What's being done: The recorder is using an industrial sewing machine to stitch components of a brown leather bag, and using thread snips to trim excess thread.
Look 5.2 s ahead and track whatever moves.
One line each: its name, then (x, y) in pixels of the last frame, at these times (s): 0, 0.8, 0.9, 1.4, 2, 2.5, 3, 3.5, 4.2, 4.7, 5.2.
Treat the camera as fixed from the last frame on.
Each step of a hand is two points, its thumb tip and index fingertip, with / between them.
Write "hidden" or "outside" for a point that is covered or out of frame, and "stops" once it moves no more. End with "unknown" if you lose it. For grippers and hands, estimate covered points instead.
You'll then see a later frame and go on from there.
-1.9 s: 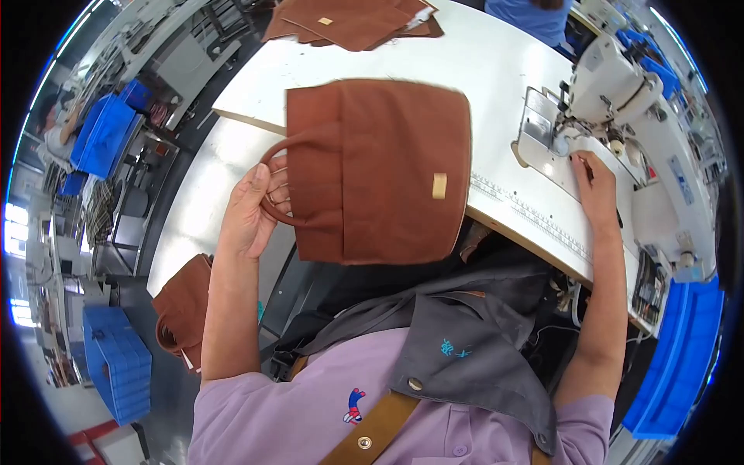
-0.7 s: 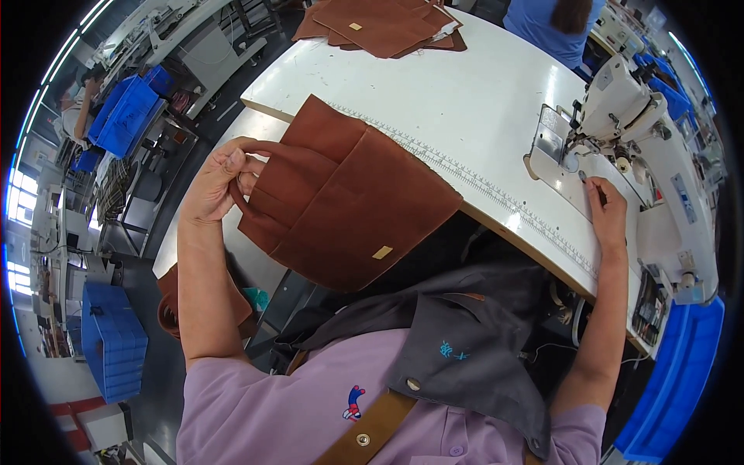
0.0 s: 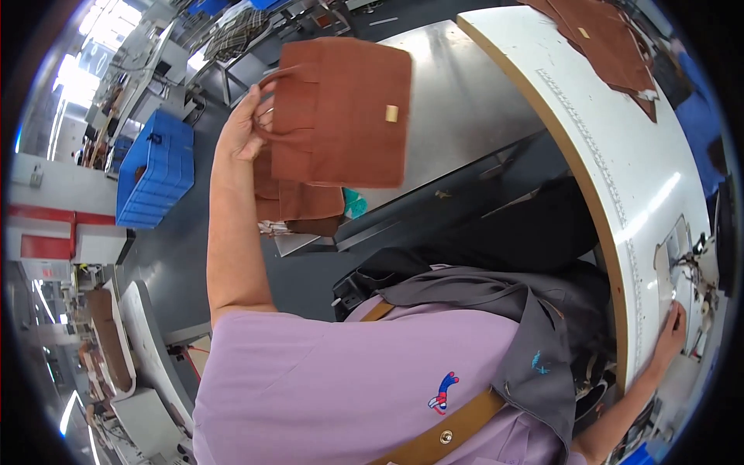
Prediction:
brown leather bag panel with handle: (339, 113) (319, 158) (298, 174) (296, 183) (294, 180) hidden hidden hidden hidden hidden hidden
brown leather bag panel with handle: (599, 41) (599, 41) (599, 41) (599, 41) (599, 41) (599, 41) (598, 63) (601, 68) (590, 60) outside (477, 17)
stack of brown bag panels: (602, 49) (602, 49) (602, 49) (602, 49) (602, 49) (602, 49) (602, 49) (602, 49) (602, 49) (604, 66) (593, 63)
black thread snips: (677, 321) (679, 322) (677, 320) (677, 320) (673, 320) (666, 323) (673, 349) stops
left hand: (253, 84)/(273, 84) (243, 147)/(245, 145) (239, 153)/(240, 157) (230, 181)/(237, 180) (276, 109)/(280, 94) (599, 75)/(604, 63) (623, 40)/(627, 40) (635, 57)/(631, 47) (647, 68)/(623, 50) unknown
right hand: (675, 308)/(675, 303) (678, 309)/(678, 304) (677, 306)/(678, 302) (675, 307)/(676, 303) (673, 308)/(674, 302) (663, 311)/(664, 308) (649, 311)/(654, 307) (648, 313)/(652, 308) (632, 91)/(638, 73) (631, 94)/(658, 93) (625, 100)/(652, 101)

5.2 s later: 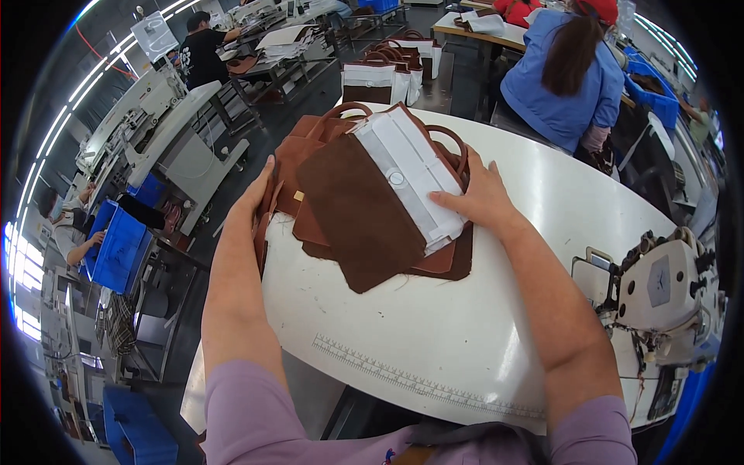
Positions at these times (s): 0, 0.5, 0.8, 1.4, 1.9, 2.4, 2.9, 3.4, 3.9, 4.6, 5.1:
brown leather bag panel with handle: (265, 215) (269, 236) (251, 256) (209, 273) (390, 444) (489, 415) (497, 371) (493, 356) (495, 368) (496, 360) (495, 361)
stack of brown bag panels: (374, 198) (371, 215) (350, 215) (361, 227) outside outside (359, 212) (356, 189) (369, 199) stops
left hand: (269, 153)/(278, 173) (294, 167)/(287, 179) (272, 178)/(267, 191) (150, 160)/(172, 166) outside/(335, 408) (509, 390)/(524, 360) (392, 249)/(364, 204) (375, 238)/(353, 196) (542, 384)/(563, 345) (546, 362)/(551, 352) (542, 362)/(548, 355)
right hand: (432, 200)/(463, 148) (422, 187)/(442, 131) (387, 168)/(402, 140) (393, 231)/(403, 191) outside/(398, 435) (542, 407)/(528, 388) (558, 349)/(547, 334) (556, 343)/(544, 321) (582, 360)/(578, 340) (614, 340)/(616, 332) (627, 349)/(637, 334)

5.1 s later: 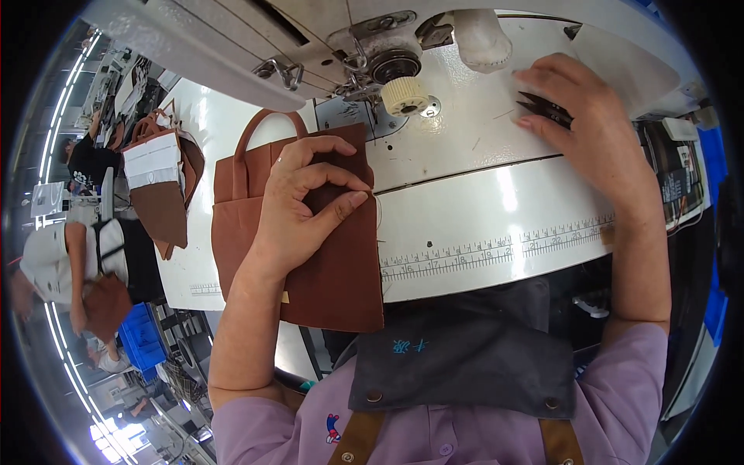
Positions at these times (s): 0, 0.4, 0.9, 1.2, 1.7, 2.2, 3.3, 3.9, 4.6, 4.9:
brown leather bag panel with handle: (299, 230) (304, 227) (311, 225) (312, 222) (314, 223) (311, 224) (307, 224) (308, 187) stops
black thread snips: (546, 110) (540, 101) (404, 149) (398, 163) (395, 167) (400, 164) (397, 162) (395, 114) stops
left hand: (359, 201)/(357, 189) (365, 187)/(360, 177) (372, 183)/(364, 174) (370, 188)/(367, 175) (365, 182)/(356, 177) (367, 176)/(356, 170) (375, 206)/(369, 163) (368, 148)/(365, 110) stops
right hand: (528, 114)/(531, 83) (553, 109)/(554, 98) (422, 151)/(419, 132) (425, 166)/(408, 153) (430, 170)/(422, 163) (433, 168)/(425, 160) (420, 164)/(410, 153) (414, 118)/(409, 104) (415, 116)/(407, 100) (410, 112)/(423, 103)

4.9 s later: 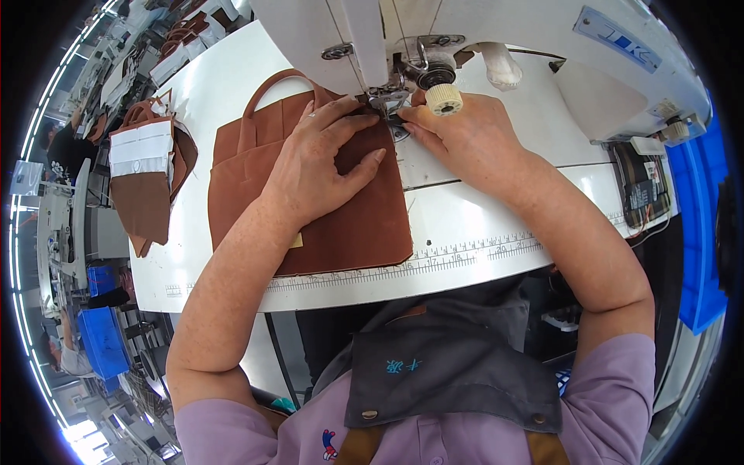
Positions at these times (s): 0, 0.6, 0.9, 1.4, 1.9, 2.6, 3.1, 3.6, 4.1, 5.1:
brown leather bag panel with handle: (309, 184) (309, 178) (309, 178) (309, 178) (309, 178) (310, 177) (314, 181) (315, 183) (326, 177) (319, 183)
black thread snips: (401, 121) (472, 102) (481, 81) hidden hidden (476, 90) (442, 114) (412, 140) (400, 145) (399, 146)
left hand: (370, 153)/(371, 118) (374, 148)/(370, 114) (375, 149)/(371, 113) (371, 150)/(370, 115) (372, 150)/(369, 117) (370, 145)/(366, 111) (380, 196)/(370, 141) (359, 243)/(378, 204) (338, 179)/(332, 171) (383, 202)/(383, 160)
right hand: (412, 126)/(423, 119) (431, 100)/(436, 89) (446, 61)/(429, 67) (442, 69)/(425, 72) (447, 73)/(423, 61) (431, 80)/(433, 90) (430, 126)/(443, 101) (425, 146)/(421, 135) (415, 149)/(411, 138) (427, 147)/(423, 144)

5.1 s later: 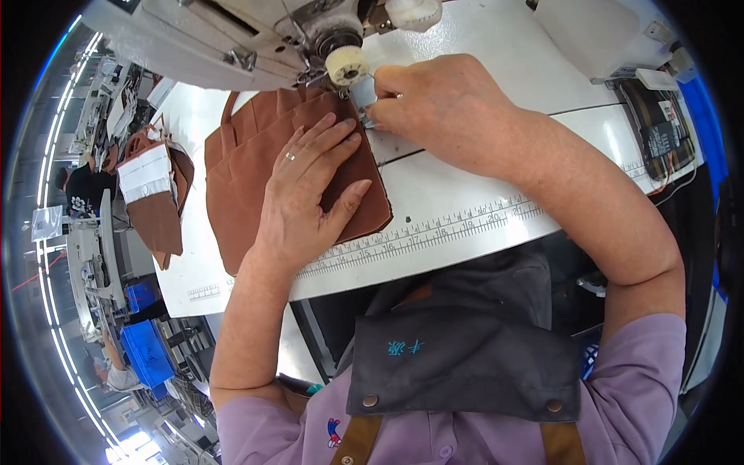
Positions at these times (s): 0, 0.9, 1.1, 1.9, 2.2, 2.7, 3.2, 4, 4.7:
brown leather bag panel with handle: (294, 177) (286, 174) (283, 171) (274, 151) (271, 145) (274, 149) (269, 148) (252, 119) (252, 115)
black thread snips: (370, 122) (401, 146) (400, 156) (399, 125) (405, 114) (414, 164) (399, 192) (403, 126) (407, 126)
left hand: (363, 183)/(355, 140) (356, 186)/(357, 141) (359, 187)/(360, 142) (350, 147)/(348, 111) (357, 161)/(353, 122) (357, 183)/(358, 176) (333, 187)/(355, 167) (326, 128)/(349, 113) (317, 114)/(345, 100)
right hand: (399, 117)/(396, 115) (402, 139)/(383, 114) (412, 149)/(382, 129) (410, 128)/(372, 98) (413, 118)/(386, 95) (404, 152)/(388, 142) (402, 173)/(379, 165) (407, 135)/(368, 104) (406, 129)/(373, 100)

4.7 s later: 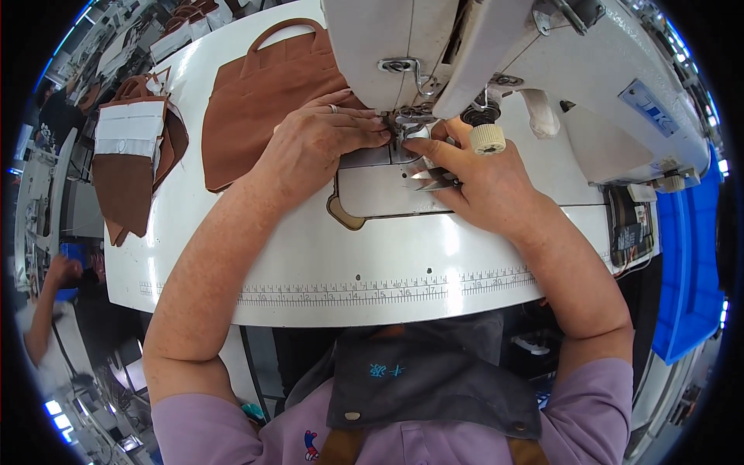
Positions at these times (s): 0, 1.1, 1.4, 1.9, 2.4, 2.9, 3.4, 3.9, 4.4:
brown leather bag panel with handle: (282, 110) (267, 194) (271, 200) (284, 216) (302, 233) (310, 231) (316, 245) (328, 257) (330, 252)
black thread snips: (434, 179) (424, 179) (425, 178) (428, 160) (460, 130) (504, 126) (534, 158) stops
left hand: (350, 137)/(383, 134) (367, 202)/(386, 154) (380, 198)/(388, 152) (393, 195)/(388, 143) (420, 187)/(390, 134) (428, 177)/(391, 132) (417, 251)/(402, 185) (365, 320)/(372, 313) (385, 332)/(407, 317)
right hand: (430, 181)/(412, 144) (425, 186)/(403, 146) (427, 188)/(408, 149) (432, 169)/(421, 141) (457, 136)/(456, 119) (488, 133)/(495, 114) (478, 280)/(483, 259) (385, 327)/(394, 331) (397, 325)/(391, 340)

